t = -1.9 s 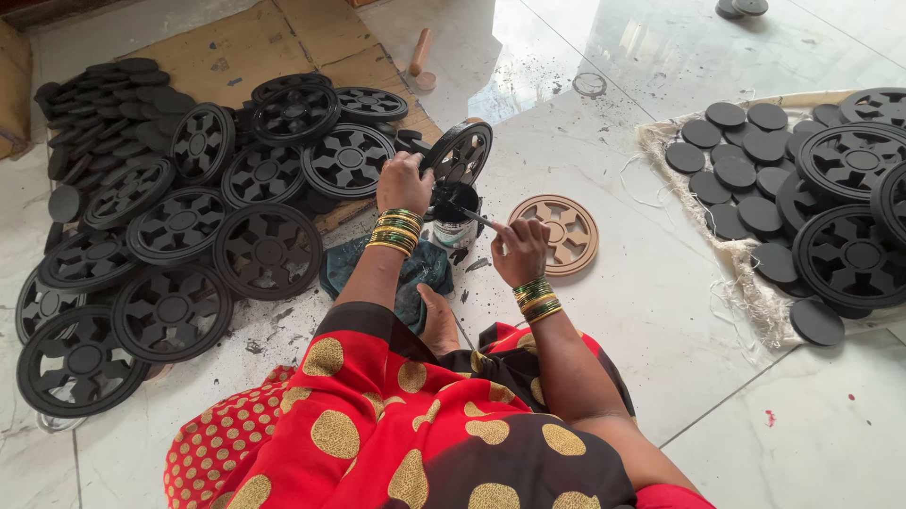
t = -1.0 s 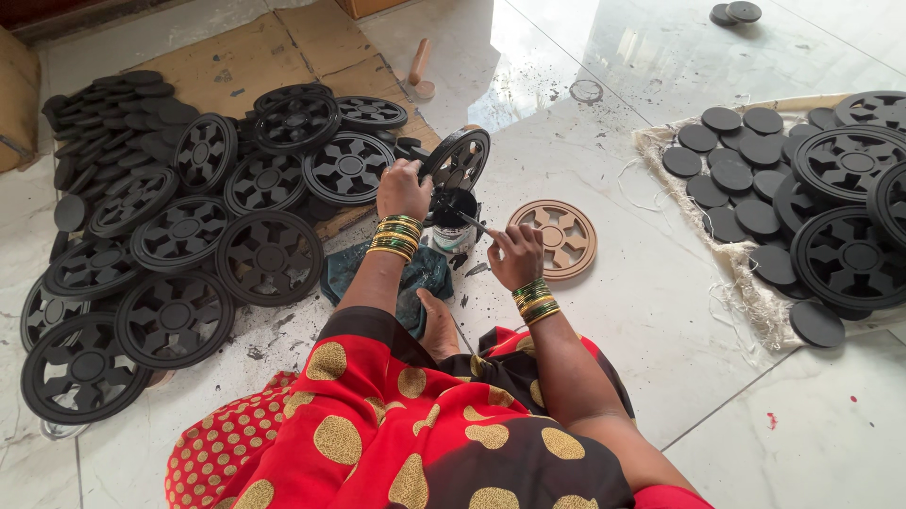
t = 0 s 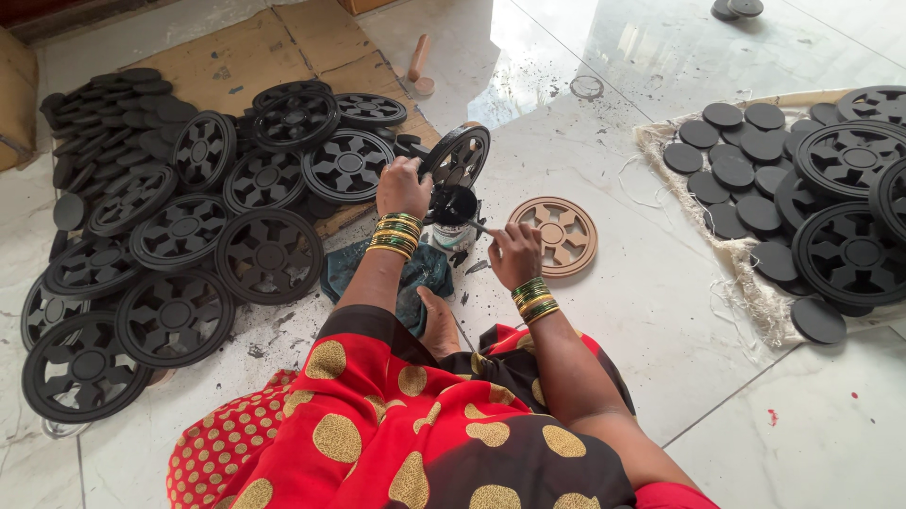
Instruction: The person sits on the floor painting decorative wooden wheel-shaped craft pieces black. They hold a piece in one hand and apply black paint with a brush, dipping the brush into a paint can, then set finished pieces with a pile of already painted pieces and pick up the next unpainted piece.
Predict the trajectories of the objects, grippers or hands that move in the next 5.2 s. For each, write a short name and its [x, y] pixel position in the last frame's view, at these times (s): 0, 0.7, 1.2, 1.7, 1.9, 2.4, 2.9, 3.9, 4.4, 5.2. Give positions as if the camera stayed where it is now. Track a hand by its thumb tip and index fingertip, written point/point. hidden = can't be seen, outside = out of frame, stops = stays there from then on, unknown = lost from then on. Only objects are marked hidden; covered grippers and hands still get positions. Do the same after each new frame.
thin paintbrush: [480, 228] [494, 186] [499, 183] [488, 199] [479, 220] [484, 216] [489, 213] [452, 218] [460, 215] [450, 220]
right hand: [493, 239]/[491, 232] [510, 196]/[510, 188] [517, 193]/[518, 186] [503, 215]/[501, 205] [485, 229]/[485, 219] [500, 230]/[495, 218] [514, 229]/[507, 220] [461, 237]/[454, 219] [472, 230]/[468, 219] [465, 233]/[459, 222]

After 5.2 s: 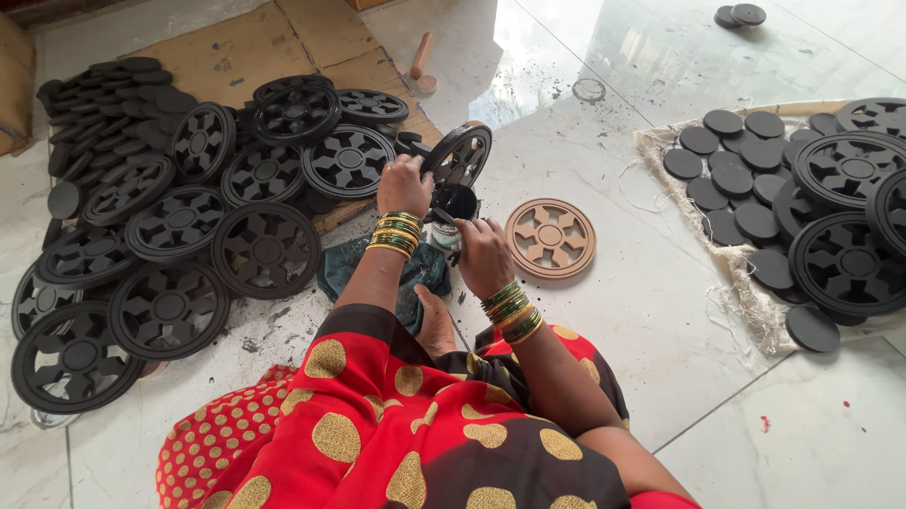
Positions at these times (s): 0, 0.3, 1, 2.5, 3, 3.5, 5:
thin paintbrush: [449, 219] [460, 213] [463, 211] [467, 222] [482, 215] [487, 216] [480, 177]
right hand: [464, 232]/[458, 221] [474, 224]/[469, 211] [479, 220]/[470, 212] [482, 242]/[476, 223] [494, 229]/[491, 214] [504, 230]/[498, 218] [502, 194]/[495, 181]

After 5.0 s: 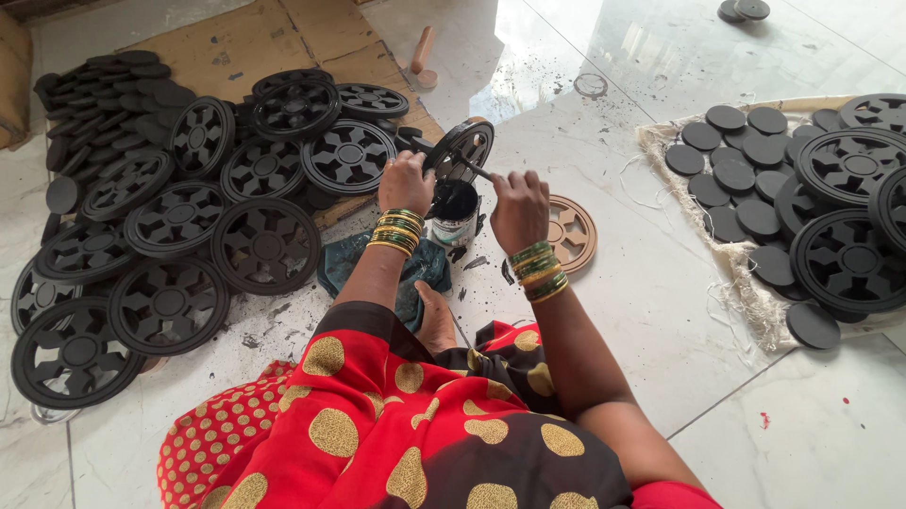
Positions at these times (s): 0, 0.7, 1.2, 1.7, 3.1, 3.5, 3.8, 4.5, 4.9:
thin paintbrush: [481, 173] [480, 168] [487, 163] [483, 163] [475, 184] [481, 192] [482, 188] [483, 161] [488, 163]
right hand: [503, 190]/[496, 177] [518, 177]/[500, 171] [518, 170]/[509, 167] [503, 168]/[494, 165] [486, 204]/[486, 190] [499, 224]/[493, 200] [504, 219]/[498, 201] [497, 183]/[492, 169] [507, 171]/[498, 163]

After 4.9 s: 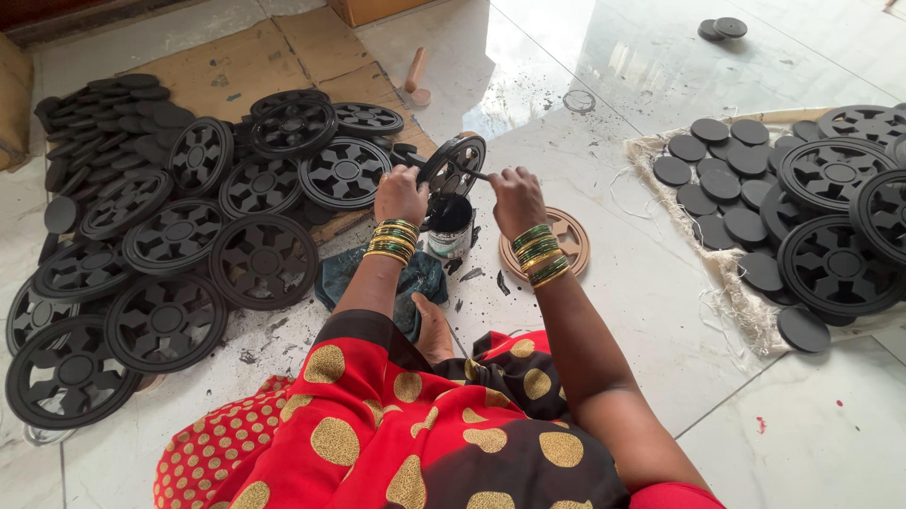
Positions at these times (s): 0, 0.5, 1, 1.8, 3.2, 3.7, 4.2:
thin paintbrush: [481, 177] [495, 168] [495, 167] [478, 185] [485, 191] [472, 229] [469, 222]
right hand: [501, 184]/[492, 177] [513, 172]/[510, 171] [514, 171]/[510, 170] [498, 210]/[493, 196] [499, 211]/[492, 197] [482, 242]/[479, 230] [476, 246]/[474, 229]

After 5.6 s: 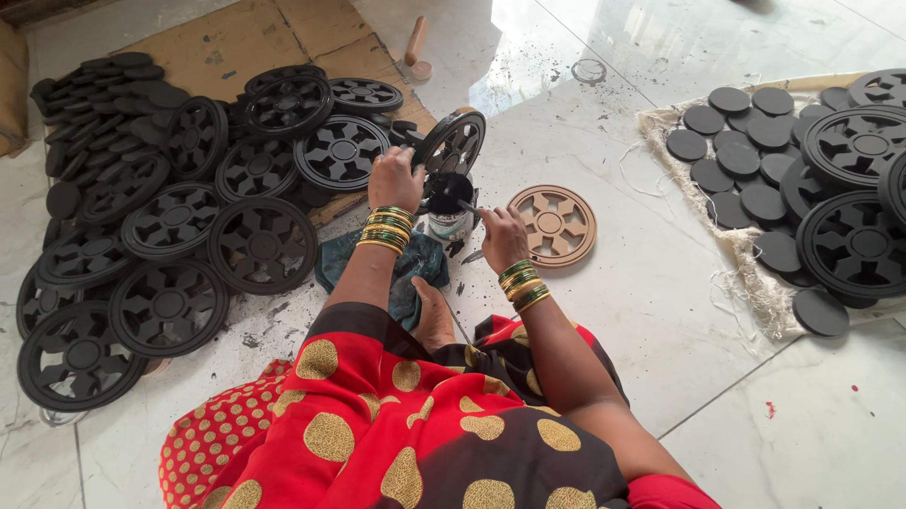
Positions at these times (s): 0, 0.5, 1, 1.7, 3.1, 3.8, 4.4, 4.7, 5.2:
thin paintbrush: [474, 211] [485, 219] [489, 201] [484, 187] [490, 156] [485, 156] [496, 151] [500, 201] [507, 225]
left hand: [423, 166]/[411, 148] [422, 168]/[410, 149] [413, 189]/[399, 172] [414, 190]/[402, 172] [415, 192]/[405, 178] [414, 187]/[406, 166] [421, 190]/[407, 167] [421, 179]/[407, 156] [419, 171]/[405, 146]
right hand: [488, 223]/[479, 208] [491, 216]/[490, 217] [504, 209]/[500, 205] [500, 207]/[501, 195] [512, 161]/[506, 154] [510, 165]/[503, 159] [511, 169]/[506, 154] [520, 217]/[519, 207] [529, 233]/[525, 239]

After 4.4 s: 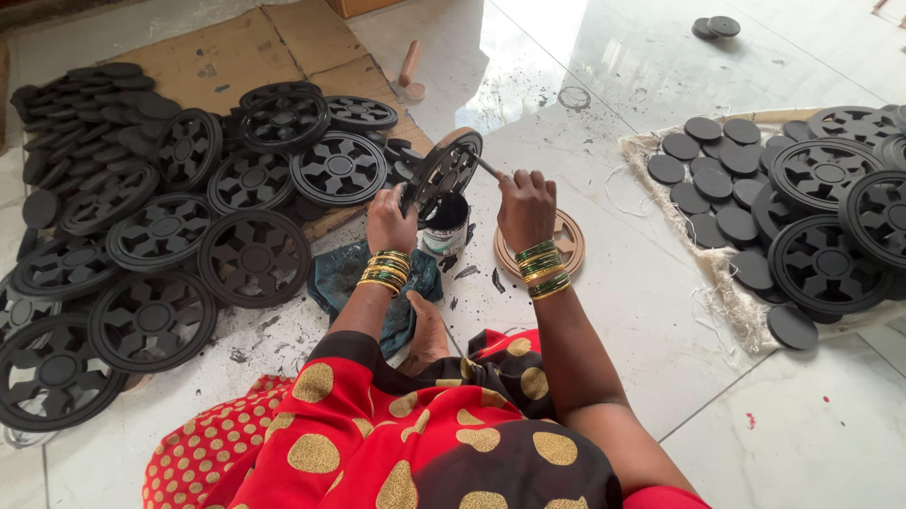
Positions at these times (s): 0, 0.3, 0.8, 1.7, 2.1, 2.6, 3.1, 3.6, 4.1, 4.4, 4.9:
thin paintbrush: [490, 170] [492, 217] [499, 241] [497, 240] [498, 245] [508, 249] [505, 201] [475, 126] [506, 170] [498, 204] [499, 208]
left hand: [415, 206]/[401, 183] [415, 195]/[402, 173] [414, 187]/[400, 162] [412, 194]/[383, 158] [324, 215]/[290, 181] [51, 459]/outside [38, 496]/outside outside outside [173, 393]/[139, 372] [286, 383]/[252, 351]
right hand: [504, 186]/[500, 173] [512, 234]/[510, 223] [520, 249]/[516, 255] [520, 251]/[518, 253] [523, 252]/[518, 253] [532, 249]/[523, 249] [536, 207]/[524, 202] [522, 122]/[510, 124] [553, 181]/[536, 177] [534, 220]/[524, 212] [537, 222]/[524, 217]

